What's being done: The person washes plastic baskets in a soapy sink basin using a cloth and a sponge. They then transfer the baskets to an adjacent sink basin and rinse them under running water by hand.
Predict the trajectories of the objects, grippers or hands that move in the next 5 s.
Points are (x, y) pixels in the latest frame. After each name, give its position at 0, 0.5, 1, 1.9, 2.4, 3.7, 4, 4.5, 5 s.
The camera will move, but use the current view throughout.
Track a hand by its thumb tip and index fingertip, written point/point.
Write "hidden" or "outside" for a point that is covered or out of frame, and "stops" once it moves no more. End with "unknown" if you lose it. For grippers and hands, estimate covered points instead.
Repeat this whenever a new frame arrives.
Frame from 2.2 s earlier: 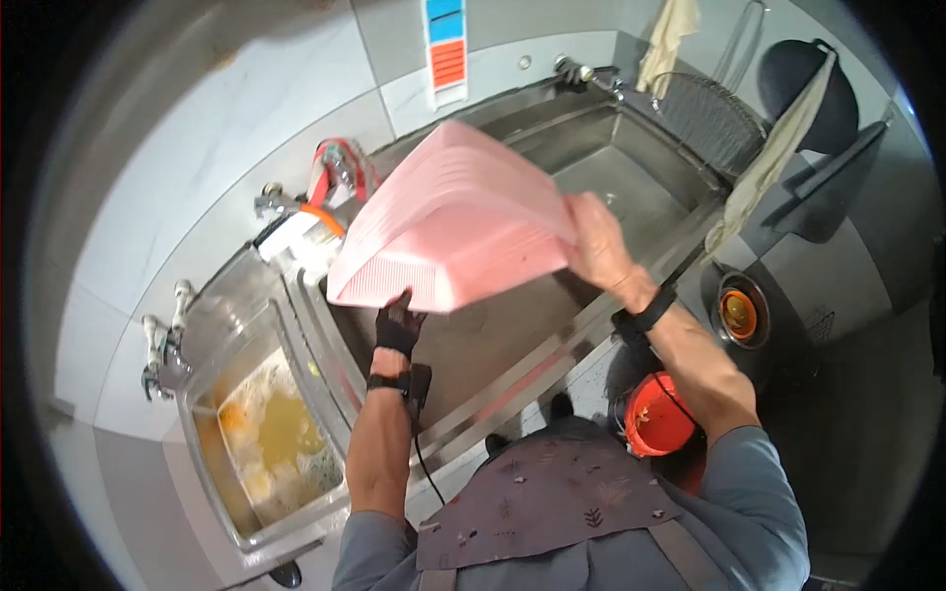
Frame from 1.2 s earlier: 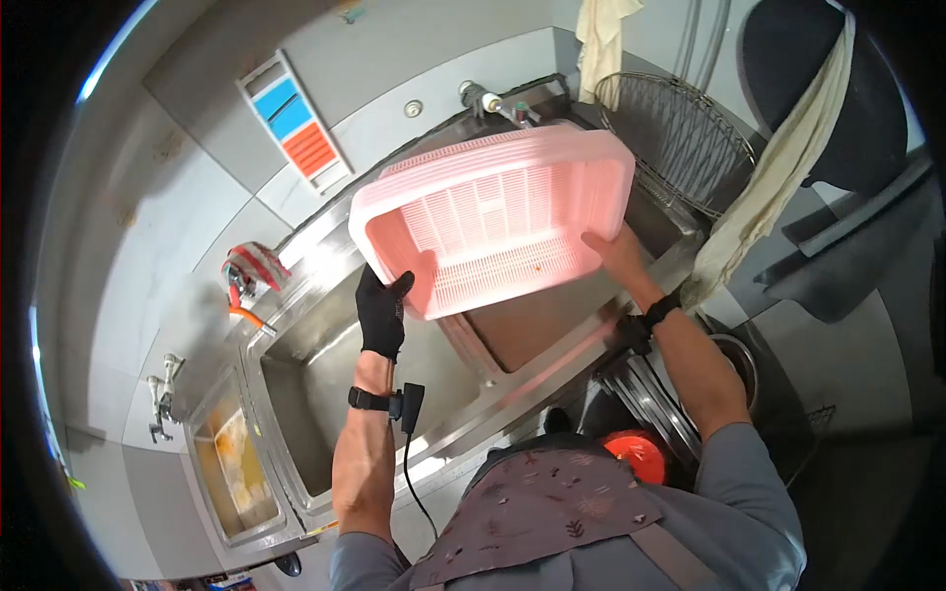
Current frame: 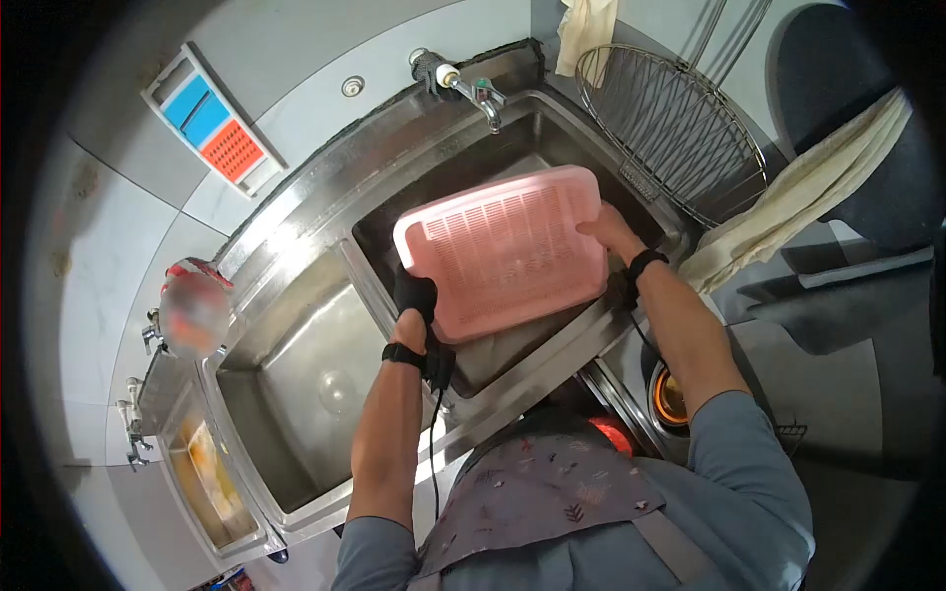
left hand: (426, 279)/(418, 266) (426, 267)/(422, 263) (421, 276)/(412, 262) (439, 285)/(409, 267) (442, 289)/(423, 281) (443, 265)/(442, 285) (443, 269)/(446, 275) (429, 267)/(424, 262) (429, 269)/(417, 265)
right hand: (580, 226)/(582, 208) (558, 296)/(559, 294) (569, 293)/(560, 297) (469, 209)/(471, 208) (481, 230)/(494, 227) (581, 216)/(587, 212) (588, 200)/(596, 190) (578, 218)/(591, 201) (569, 201)/(582, 189)

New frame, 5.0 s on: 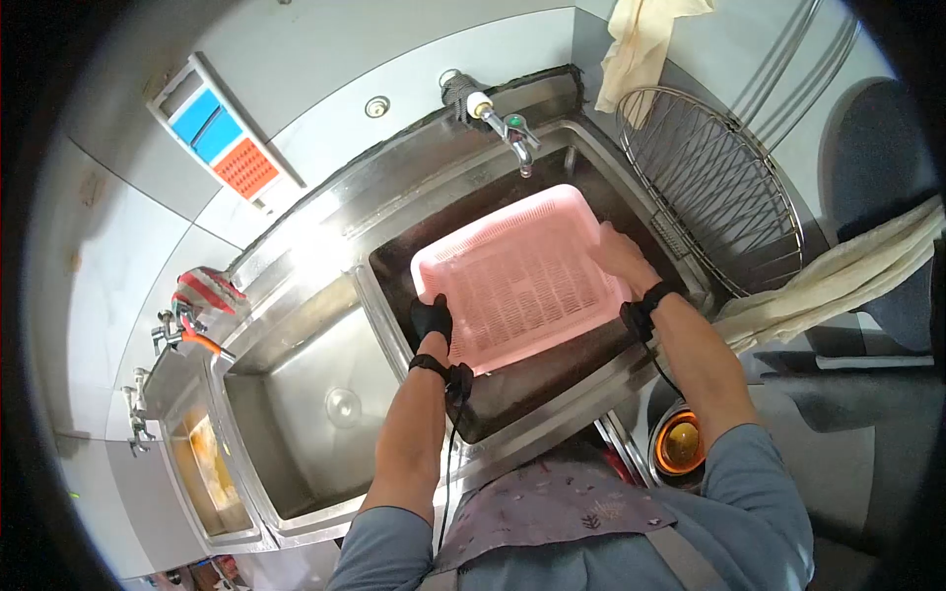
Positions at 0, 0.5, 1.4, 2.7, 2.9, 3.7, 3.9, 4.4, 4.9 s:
stack of pink plastic baskets: (519, 278) (518, 282) (519, 267) (524, 237) (539, 270) (540, 304) (542, 300) (532, 289) (522, 288)
left hand: (445, 302)/(434, 295) (445, 291)/(438, 288) (445, 274)/(434, 270) (439, 293)/(428, 254) (441, 324)/(443, 302) (490, 318)/(478, 334) (500, 317)/(488, 327) (478, 302)/(458, 303) (462, 297)/(451, 296)
right hand: (596, 250)/(610, 237) (592, 264)/(604, 243) (603, 255)/(595, 232) (621, 189)/(614, 202) (619, 226)/(630, 230) (602, 301)/(610, 284) (604, 306)/(606, 284) (586, 242)/(588, 257) (585, 247)/(588, 260)

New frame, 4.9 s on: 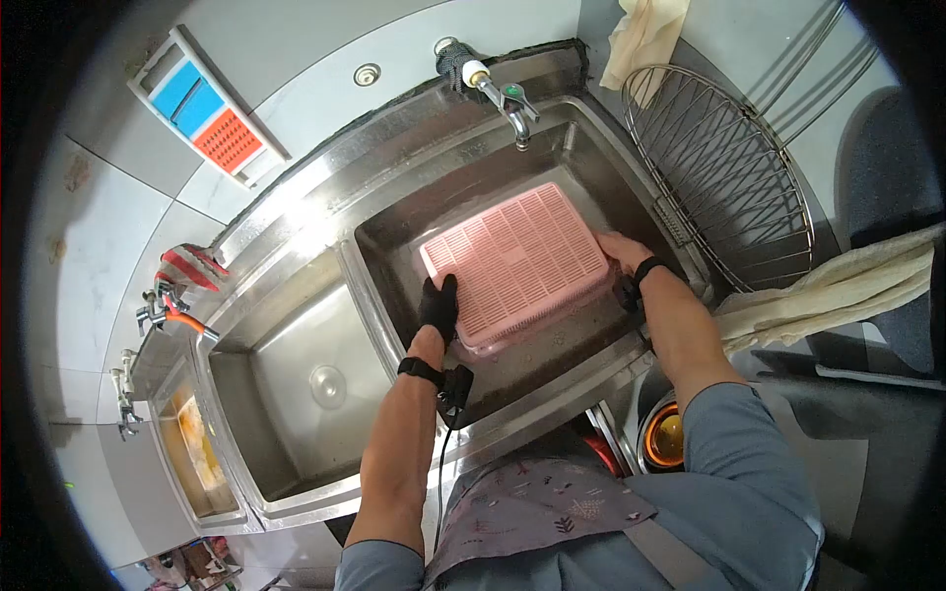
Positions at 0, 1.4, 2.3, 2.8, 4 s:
stack of pink plastic baskets: (514, 267) (499, 254) (518, 248) (516, 238) (498, 341)
left hand: (451, 275)/(440, 273) (443, 258)/(423, 260) (465, 264)/(441, 268) (438, 264)/(445, 289) (370, 321)/(405, 319)
right hand: (583, 228)/(584, 241) (580, 230)/(584, 243) (595, 223)/(596, 240) (609, 226)/(598, 234) (666, 410)/(645, 362)

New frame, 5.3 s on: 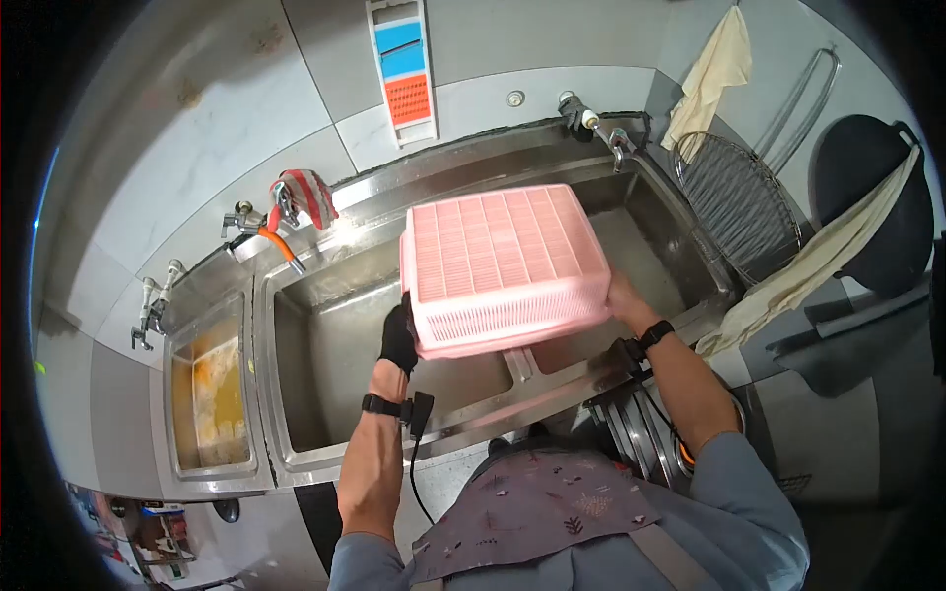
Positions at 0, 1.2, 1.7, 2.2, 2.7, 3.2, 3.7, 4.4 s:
stack of pink plastic baskets: (504, 269) (473, 259) (472, 234) (474, 228) (469, 222) (468, 223) (465, 230) (457, 245)
left hand: (403, 294)/(422, 296) (387, 320)/(399, 310) (388, 307)/(400, 289) (387, 302)/(394, 284) stops
right hand: (591, 269)/(578, 270) (575, 241)/(567, 244) (592, 210)/(581, 197) (601, 196)/(587, 184) (604, 184)/(591, 165) (603, 170)/(594, 147) (598, 175)/(592, 150) (588, 188)/(580, 162)

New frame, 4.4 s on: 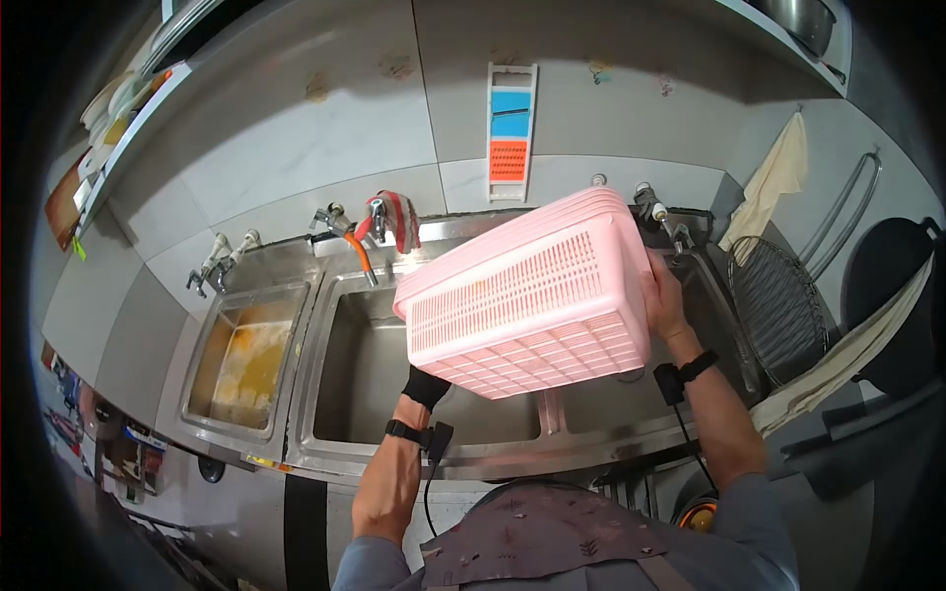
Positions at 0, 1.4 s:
stack of pink plastic baskets: (528, 297) (515, 327)
right hand: (645, 271)/(643, 248) (624, 278)/(617, 260)

